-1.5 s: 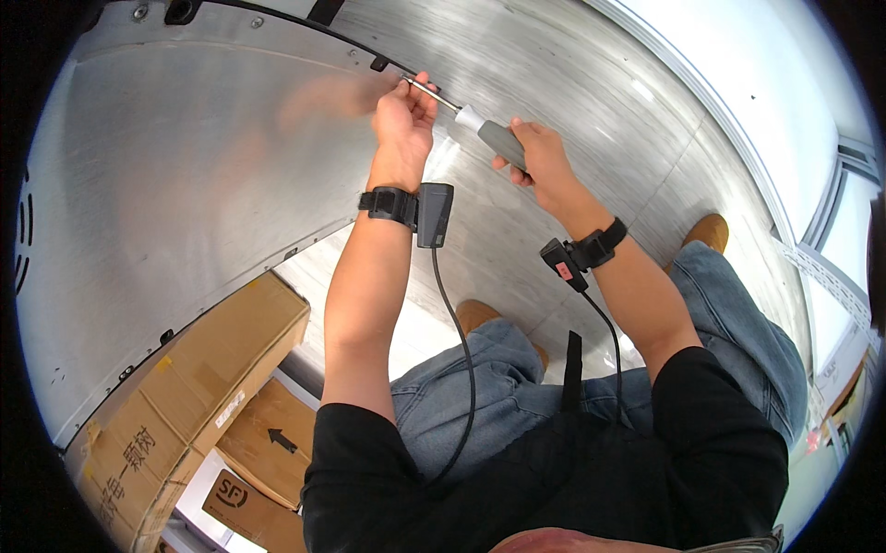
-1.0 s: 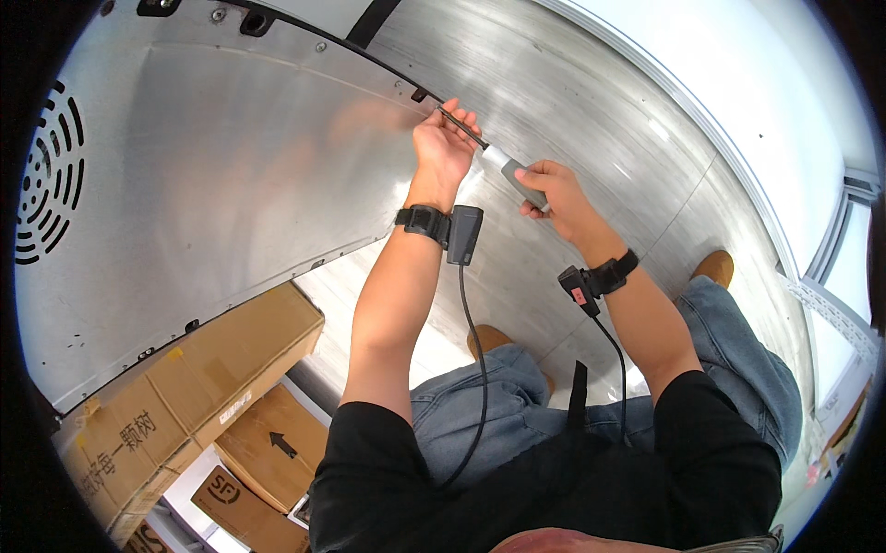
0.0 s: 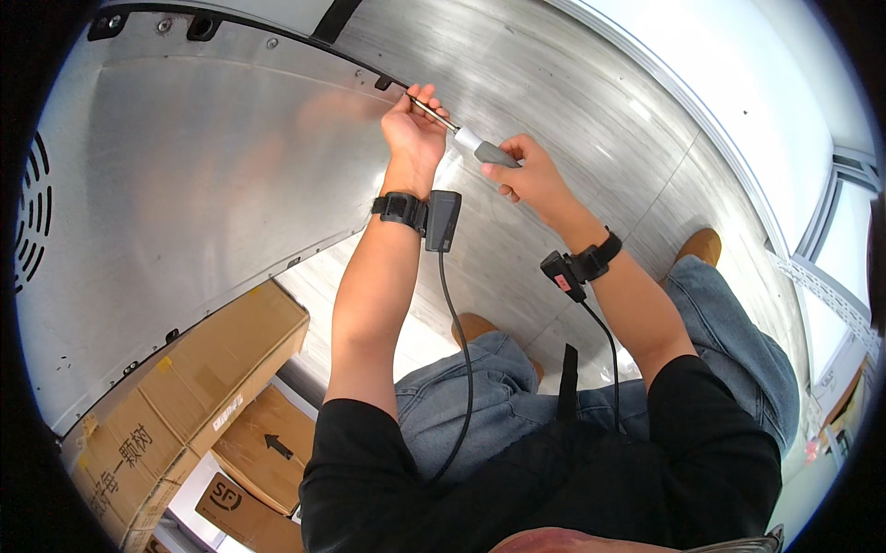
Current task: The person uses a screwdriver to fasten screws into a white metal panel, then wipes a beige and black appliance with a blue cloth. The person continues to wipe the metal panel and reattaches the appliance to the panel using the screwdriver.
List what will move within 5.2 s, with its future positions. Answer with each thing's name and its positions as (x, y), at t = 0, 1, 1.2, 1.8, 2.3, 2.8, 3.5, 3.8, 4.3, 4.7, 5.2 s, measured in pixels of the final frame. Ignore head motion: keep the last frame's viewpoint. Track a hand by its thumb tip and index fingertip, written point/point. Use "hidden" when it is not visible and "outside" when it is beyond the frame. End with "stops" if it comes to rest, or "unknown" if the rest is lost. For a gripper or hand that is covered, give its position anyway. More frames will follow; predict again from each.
grey-handled screwdriver: (472, 141) (553, 144) (639, 143) (696, 180) (588, 147) (524, 153) (471, 166) (463, 162) stops
small dark screw: (745, 112) (745, 112) (745, 112) (661, 85) (564, 71) (455, 101) (415, 124) (409, 118) stops
left hand: (406, 99)/(415, 88) (511, 75)/(523, 74) (633, 69)/(636, 71) (716, 96)/(710, 91) (543, 66)/(553, 73) (440, 97)/(450, 100) (411, 125)/(418, 122) (403, 121)/(409, 117) stops
right hand: (487, 155)/(496, 157) (571, 157)/(562, 159) (645, 162)/(636, 162) (695, 191)/(685, 189) (599, 164)/(595, 160) (540, 171)/(543, 162) (484, 186)/(496, 174) (472, 181)/(481, 173) (471, 179)/(479, 170) (473, 171)/(485, 166) (480, 173)/(490, 165)

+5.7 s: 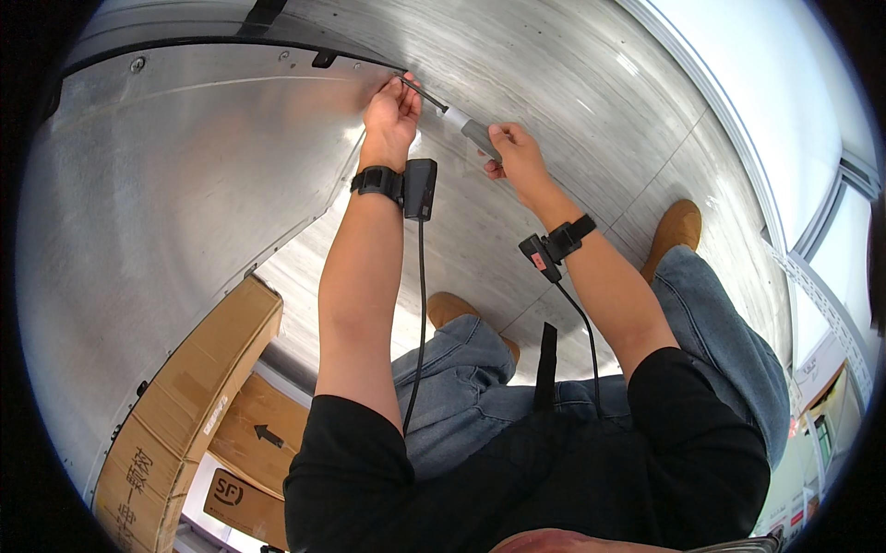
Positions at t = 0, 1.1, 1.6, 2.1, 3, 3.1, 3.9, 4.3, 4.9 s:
grey-handled screwdriver: (458, 119) (462, 112) (457, 115) (485, 118) (353, 222) (335, 255) hidden hidden hidden
left hand: (395, 79)/(400, 75) (394, 78)/(401, 74) (388, 78)/(405, 74) (400, 78)/(406, 74) (382, 179)/(377, 134) (372, 200)/(366, 147) unknown
right hand: (485, 131)/(490, 133) (499, 119)/(501, 124) (485, 131)/(489, 135) (508, 139)/(509, 147) (394, 211)/(400, 198) (389, 230)/(394, 214) unknown

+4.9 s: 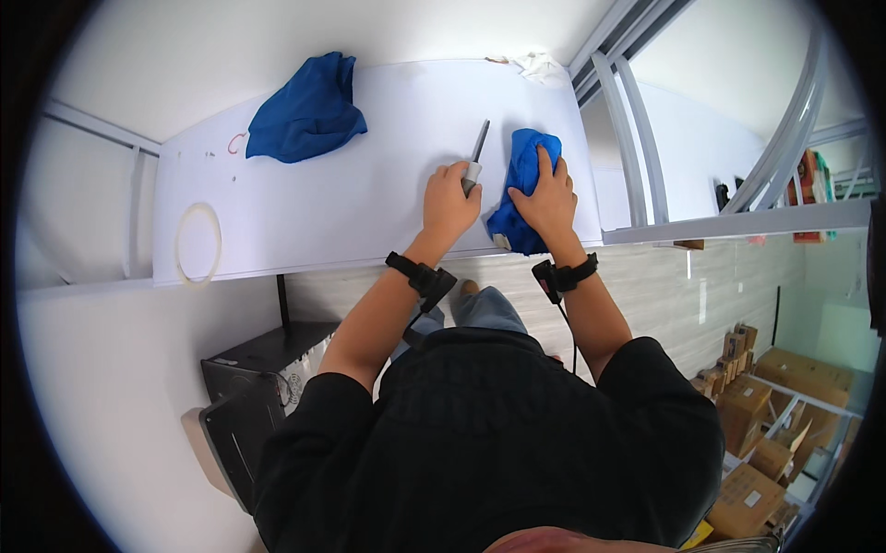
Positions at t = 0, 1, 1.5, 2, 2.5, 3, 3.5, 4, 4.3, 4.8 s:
grey-handled screwdriver: (472, 170) (452, 184) stops
bright blue cloth: (526, 191) (288, 429) (218, 480) (247, 501) (212, 444) (249, 499) (212, 436) (204, 451) (204, 444) (224, 478)
left hand: (475, 186)/(465, 165) (286, 424)/(268, 399) (256, 495)/(241, 497) (260, 486)/(252, 485) (258, 483)/(249, 482) (259, 486)/(251, 485) (261, 485)/(254, 484) (251, 497)/(249, 492) (241, 490)/(241, 484) (244, 483)/(232, 479)
right hand: (514, 192)/(542, 147) (306, 429)/(261, 404) (228, 463)/(202, 466) (258, 500)/(241, 505) (215, 428)/(199, 429) (260, 499)/(245, 505) (218, 421)/(198, 422) (210, 438)/(196, 453) (219, 441)/(201, 439) (240, 479)/(226, 480)

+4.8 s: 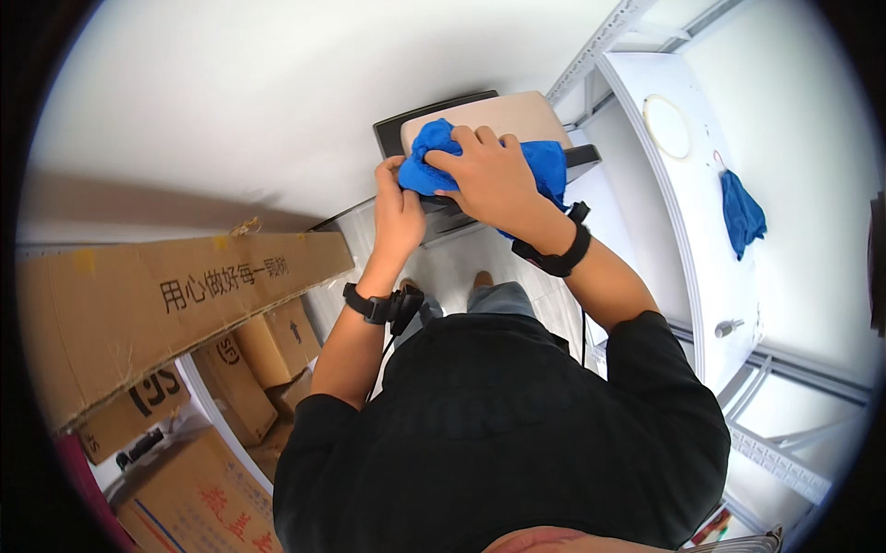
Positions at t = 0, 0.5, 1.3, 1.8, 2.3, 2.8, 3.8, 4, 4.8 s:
bright blue cloth: (457, 159) (541, 107) (538, 105) (475, 149) (580, 139) (459, 187) (512, 199) (463, 219) (490, 203)
left hand: (405, 184)/(400, 157) (408, 182)/(399, 150) (403, 180)/(387, 148) (399, 181)/(387, 147) (404, 181)/(398, 151) (405, 177)/(400, 149) (392, 195)/(397, 184) (396, 194)/(404, 181) (413, 208)/(403, 178)
right hand: (450, 187)/(437, 157) (520, 107)/(529, 82) (524, 110)/(522, 79) (472, 174)/(451, 152) (572, 152)/(569, 122) (464, 215)/(449, 185) (517, 224)/(513, 199) (476, 239)/(464, 219) (501, 224)/(496, 200)

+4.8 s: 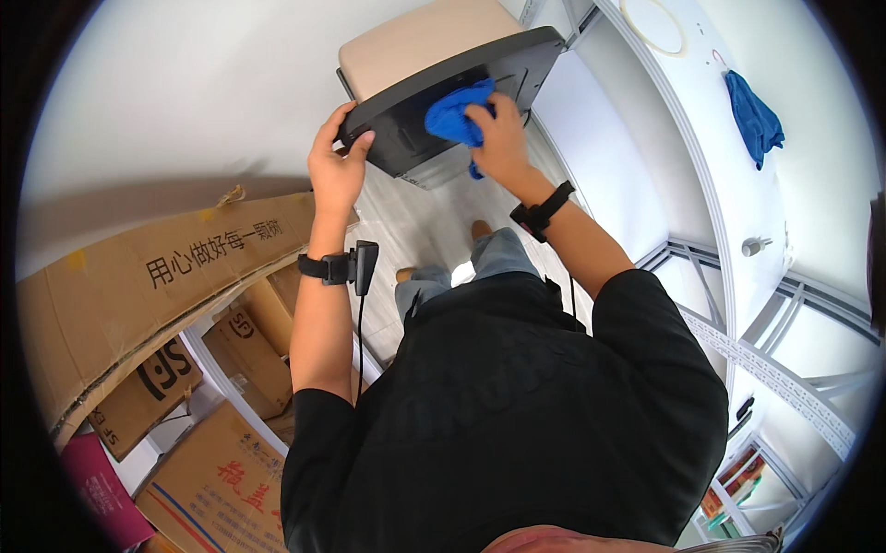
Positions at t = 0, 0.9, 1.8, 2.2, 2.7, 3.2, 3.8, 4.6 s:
bright blue cloth: (460, 116) (538, 67) (504, 134) (430, 170) (399, 166) (523, 100) (456, 154) (417, 145)
left hand: (371, 134)/(355, 106) (358, 131)/(344, 108) (363, 133)/(346, 109) (367, 137)/(349, 112) (359, 146)/(350, 107) (356, 148)/(348, 109) (362, 152)/(353, 110) (339, 437)/(302, 419)
right hand: (477, 137)/(464, 111) (542, 91)/(543, 58) (509, 149)/(501, 125) (439, 184)/(426, 164) (408, 183)/(394, 159) (523, 109)/(529, 80) (461, 170)/(456, 141) (421, 156)/(403, 121)

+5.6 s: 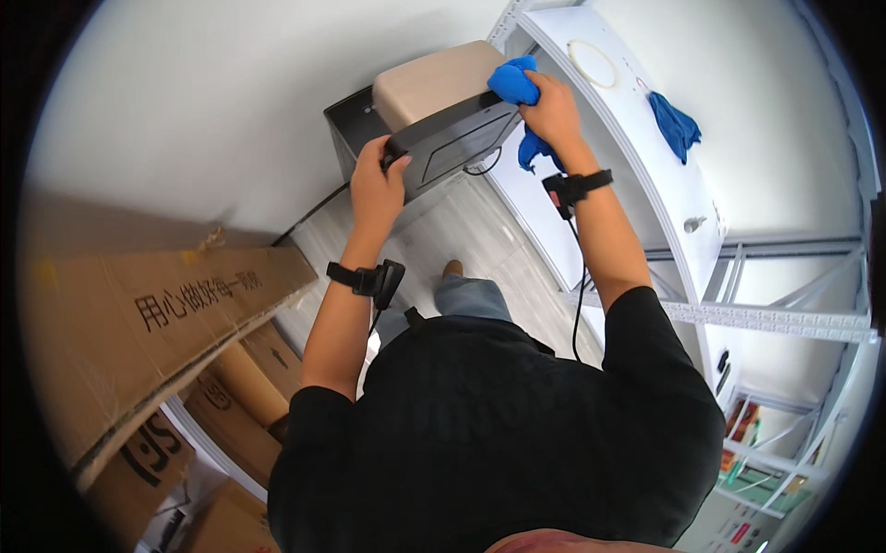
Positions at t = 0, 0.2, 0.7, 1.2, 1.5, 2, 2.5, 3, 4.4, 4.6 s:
bright blue cloth: (521, 91) (472, 107) (538, 78) (450, 199) (413, 208) (414, 207) (422, 200) (465, 180) (475, 166) (472, 168)
left hand: (404, 156)/(390, 141) (393, 158)/(379, 140) (355, 161)/(337, 146) (387, 207)/(369, 195) (382, 203)/(366, 187) (379, 201)/(367, 186) (362, 201)/(348, 185) (386, 202)/(365, 201) (460, 170)/(463, 169) (459, 172)/(464, 168)
right hand: (521, 105)/(516, 75) (484, 126)/(474, 93) (542, 96)/(546, 66) (460, 209)/(457, 193) (417, 213)/(417, 209) (420, 209)/(414, 207) (429, 201)/(423, 197) (468, 183)/(464, 177) (480, 171)/(476, 162) (479, 175)/(474, 166)

